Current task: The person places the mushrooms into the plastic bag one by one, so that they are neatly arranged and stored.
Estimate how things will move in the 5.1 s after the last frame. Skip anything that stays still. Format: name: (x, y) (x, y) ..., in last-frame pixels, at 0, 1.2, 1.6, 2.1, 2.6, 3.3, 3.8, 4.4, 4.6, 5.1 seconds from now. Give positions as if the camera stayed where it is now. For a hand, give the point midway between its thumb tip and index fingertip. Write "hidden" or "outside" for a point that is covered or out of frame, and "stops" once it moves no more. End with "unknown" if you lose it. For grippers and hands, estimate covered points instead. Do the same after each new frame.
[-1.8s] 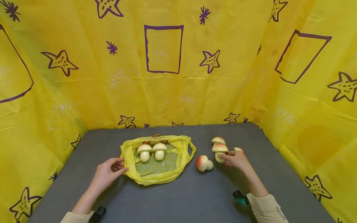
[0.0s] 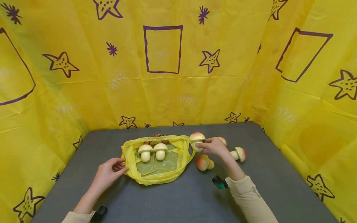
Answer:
cream toy mushroom with reddish cap: (197, 141) (179, 143) (176, 146) (176, 147) (175, 149) (175, 150) stops
right hand: (196, 146) (177, 149) (175, 152) (174, 152) (174, 154) (174, 156) (174, 157) (176, 156) (176, 153) (184, 148)

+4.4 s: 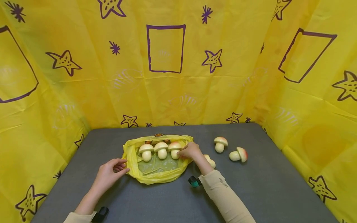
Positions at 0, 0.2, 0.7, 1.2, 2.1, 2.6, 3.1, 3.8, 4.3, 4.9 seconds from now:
right hand: (177, 156) (178, 153) (185, 148) (195, 146) (210, 148) (215, 156) (212, 161) (208, 163) (207, 166) (207, 167)

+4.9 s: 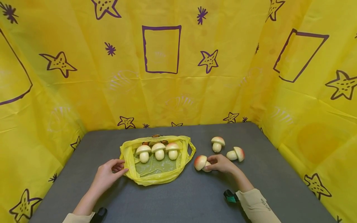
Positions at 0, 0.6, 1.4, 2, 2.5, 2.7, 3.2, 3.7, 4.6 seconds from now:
cream toy mushroom with reddish cap: (202, 164) (203, 163) (202, 161) (198, 159) (195, 159) (193, 157) (189, 155) (184, 153) (171, 151)
right hand: (204, 167) (203, 166) (202, 165) (199, 165) (195, 163) (193, 162) (189, 158) (185, 156) (171, 156)

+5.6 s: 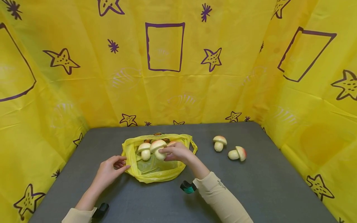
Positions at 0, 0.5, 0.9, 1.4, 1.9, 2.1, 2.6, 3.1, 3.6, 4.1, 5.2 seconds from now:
cream toy mushroom with reddish cap: (159, 149) (153, 155) (150, 158) (149, 163) (147, 166) stops
right hand: (158, 154) (151, 160) (149, 164) (147, 168) (146, 171) (146, 173) (145, 173) (147, 175) (147, 173) (154, 166) (181, 151)

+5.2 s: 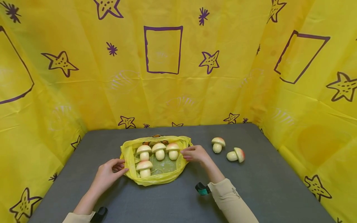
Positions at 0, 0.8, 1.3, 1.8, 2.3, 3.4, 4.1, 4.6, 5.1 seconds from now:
cream toy mushroom with reddish cap: (236, 155) (236, 155) (236, 155) (236, 155) (236, 155) (233, 150) stops
right hand: (180, 153) (201, 151) (211, 152) (218, 156) (225, 160) (234, 159) (232, 153) stops

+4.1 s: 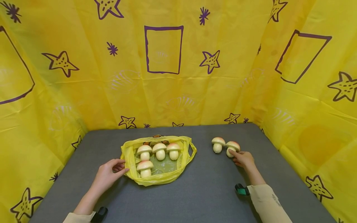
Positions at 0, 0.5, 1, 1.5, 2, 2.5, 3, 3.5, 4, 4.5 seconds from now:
cream toy mushroom with reddish cap: (233, 149) (232, 148) (234, 149) (235, 148) (230, 145) (220, 145) (208, 145) (199, 145) (190, 146) (181, 148)
right hand: (232, 153) (233, 153) (232, 154) (234, 152) (229, 149) (219, 149) (207, 149) (198, 150) (188, 152) (180, 154)

